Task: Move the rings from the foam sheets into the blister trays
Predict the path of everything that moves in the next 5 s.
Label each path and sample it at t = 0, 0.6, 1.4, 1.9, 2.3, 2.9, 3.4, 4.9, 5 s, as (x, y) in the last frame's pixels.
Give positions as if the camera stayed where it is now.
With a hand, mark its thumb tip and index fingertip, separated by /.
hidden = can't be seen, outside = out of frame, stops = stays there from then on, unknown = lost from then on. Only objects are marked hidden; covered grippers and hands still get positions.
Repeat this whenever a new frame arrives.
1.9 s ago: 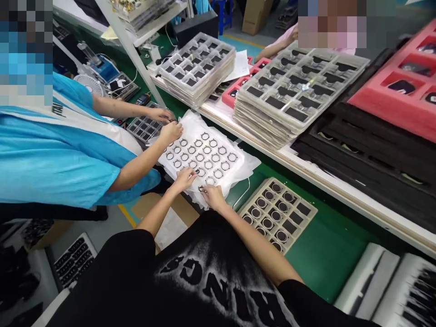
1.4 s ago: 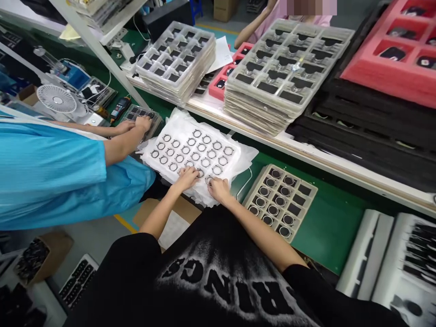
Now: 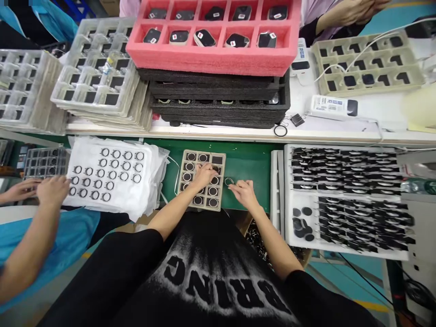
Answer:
clear blister tray with yellow sticker: (99, 62) (99, 62) (99, 62) (91, 70) (73, 32) (135, 167) (198, 182) stops
dark metal ring: (228, 182) (217, 160) hidden hidden hidden (195, 170) hidden hidden hidden
dark metal ring: hidden hidden hidden hidden hidden hidden hidden (135, 185) (135, 175)
left hand: (217, 173)/(215, 176) (183, 177)/(184, 179) (108, 145)/(109, 137) (119, 117)/(118, 112) (6, 33)/(32, 49) (145, 218)/(141, 210) (174, 192)/(173, 181) unknown
right hand: (229, 186)/(227, 186) (221, 166)/(217, 162) (115, 116)/(129, 122) (114, 116)/(128, 120) (119, 110)/(131, 119) (160, 190)/(166, 170) (216, 196)/(221, 185) (134, 186)/(137, 187) (133, 179)/(137, 178)

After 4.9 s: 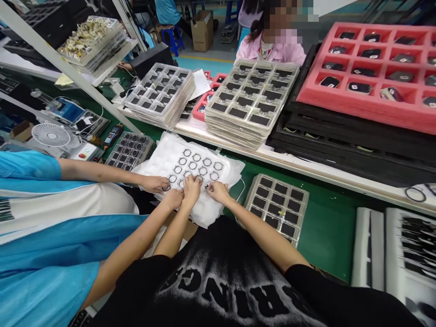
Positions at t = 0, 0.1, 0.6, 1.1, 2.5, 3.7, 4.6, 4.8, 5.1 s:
dark metal ring: (208, 188) (213, 179) (212, 176) (279, 185) stops
dark metal ring: hidden (199, 179) (196, 177) (237, 175) (267, 182) stops
dark metal ring: hidden hidden (196, 177) (236, 175) (263, 190) stops
dark metal ring: hidden hidden (212, 176) (279, 185) (278, 196) stops
dark metal ring: hidden hidden hidden hidden hidden (203, 170) (192, 165) (194, 162) (232, 185)
dark metal ring: hidden hidden hidden hidden hidden (218, 166) (206, 164) (206, 166) (252, 194)
dark metal ring: hidden hidden hidden hidden hidden hidden hidden (194, 161) (233, 184)
dark metal ring: hidden hidden hidden hidden hidden hidden hidden (206, 164) (256, 192)
right hand: (209, 189)/(209, 191) (212, 182)/(212, 183) (212, 178)/(211, 179) (279, 188)/(275, 187) (282, 208)/(277, 199) (220, 176)/(216, 169) (206, 166)/(205, 168) (206, 168)/(205, 167) (250, 195)/(248, 194)

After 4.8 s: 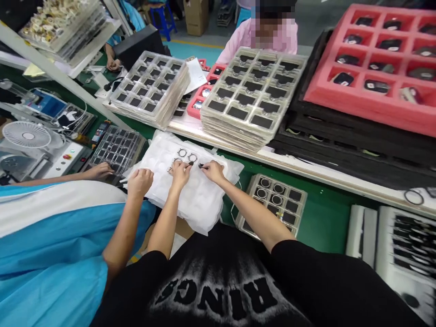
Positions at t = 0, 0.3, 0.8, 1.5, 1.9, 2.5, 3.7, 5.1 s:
white foam sheet: (185, 179) (185, 179) (185, 179) (185, 179) (185, 179) (185, 179) (183, 178) outside
dark metal ring: (190, 163) (230, 186) (256, 199) (257, 203) stops
dark metal ring: (202, 166) (251, 196) (271, 206) (273, 211) stops
dark metal ring: (190, 163) (230, 186) (254, 201) (252, 211) (253, 214) stops
dark metal ring: (202, 166) (252, 196) (274, 210) (270, 220) (269, 222) stops
left hand: (182, 167)/(180, 169) (231, 190)/(229, 191) (261, 205)/(257, 205) (256, 221)/(258, 217) (256, 222)/(257, 217) (211, 207)/(206, 203) (194, 210)/(192, 208) outside
right hand: (202, 169)/(201, 168) (248, 198)/(246, 196) (276, 214)/(271, 213) (273, 231)/(268, 223) (270, 231)/(267, 226) (268, 232)/(268, 230) unknown

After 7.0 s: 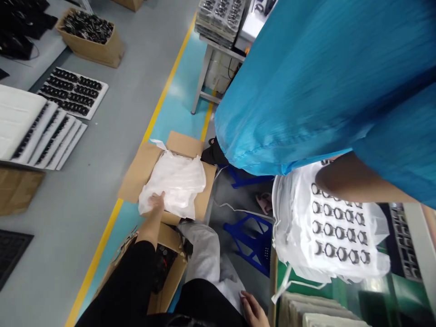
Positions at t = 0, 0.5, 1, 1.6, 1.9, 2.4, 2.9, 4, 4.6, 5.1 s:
white foam sheet: (174, 183) (184, 186) stops
dark metal ring: hidden hidden hidden (326, 243) (325, 241) (318, 218) (354, 225) outside stops
dark metal ring: hidden hidden hidden hidden (320, 247) (313, 237) (319, 235) outside hidden hidden
dark metal ring: hidden hidden hidden hidden hidden hidden (350, 223) (322, 321) outside outside
dark metal ring: hidden hidden hidden hidden hidden hidden (357, 253) outside outside outside
right hand: (243, 298)/(240, 295) (244, 300)/(238, 293) (278, 325)/(263, 304) outside (362, 282)/(346, 262) (348, 259)/(338, 254) (351, 253)/(337, 249) outside outside outside

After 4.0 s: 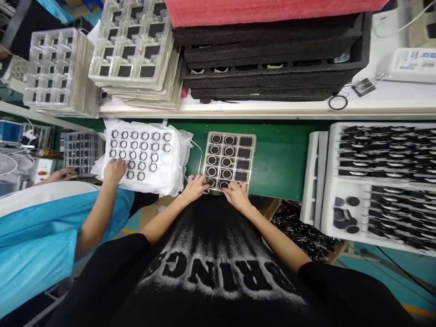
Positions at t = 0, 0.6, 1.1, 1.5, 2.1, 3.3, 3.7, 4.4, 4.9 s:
dark metal ring: (206, 183) (227, 177) (240, 175) stops
dark metal ring: (226, 187) (241, 188) (240, 187) (240, 187) hidden hidden hidden hidden (238, 187)
dark metal ring: hidden hidden hidden hidden (153, 170) (153, 169) (154, 159) (149, 160) (206, 158)
dark metal ring: hidden hidden hidden hidden hidden (166, 152) (165, 148) (162, 141) (241, 164)
dark metal ring: (167, 137) (167, 137) (167, 137) (167, 137) (167, 137) (167, 137) (167, 137) (161, 140) (243, 164)
dark metal ring: hidden hidden hidden hidden hidden hidden hidden (148, 159) (204, 159)
left hand: (205, 186)/(209, 188) (224, 182)/(227, 183) (239, 181)/(237, 182) (233, 180)/(233, 180) (222, 189)/(222, 191) (156, 172)/(157, 172) (156, 163)/(157, 164) (148, 160)/(151, 163) (205, 161)/(205, 164)
right hand: (224, 191)/(224, 193) (243, 192)/(242, 193) (242, 194)/(239, 192) (242, 194)/(239, 190) (238, 193)/(231, 187) (167, 158)/(167, 156) (163, 150)/(165, 151) (162, 145)/(163, 143) (243, 168)/(242, 170)

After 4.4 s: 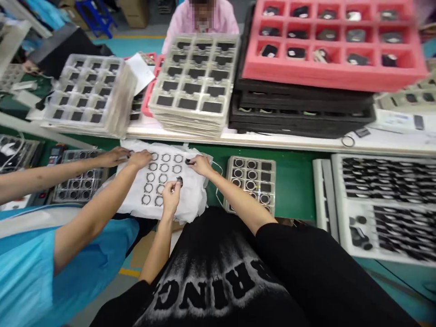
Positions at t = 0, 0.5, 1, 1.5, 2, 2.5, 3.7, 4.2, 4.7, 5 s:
clear blister tray with black pads: (196, 74) (196, 74) (196, 74) (196, 74) (196, 74) (199, 79) (259, 142) (252, 186) (252, 185) (258, 188)
dark metal ring: (179, 182) (242, 182) (271, 175) (266, 175) (266, 175) hidden hidden hidden hidden hidden
dark metal ring: (189, 162) (269, 186) (267, 187) (267, 187) (267, 187) hidden hidden hidden hidden hidden
dark metal ring: (189, 162) (272, 186) (286, 190) (273, 166) (270, 166) hidden hidden hidden hidden hidden
dark metal ring: (179, 182) (244, 182) (271, 176) (255, 170) (185, 196) hidden (182, 196) stops
left hand: (178, 183)/(180, 185) (243, 184)/(241, 188) (266, 179)/(267, 181) (253, 174)/(252, 175) (184, 203)/(186, 202) (216, 125)/(210, 119) (241, 220)/(249, 210) (231, 197)/(225, 187) unknown
right hand: (189, 166)/(189, 164) (272, 191)/(269, 192) (290, 195)/(283, 194) (276, 168)/(270, 171) (271, 172)/(267, 167) (226, 141)/(227, 123) (281, 190)/(276, 169) (271, 198)/(274, 188) (274, 198)/(280, 188) (237, 194)/(234, 182)

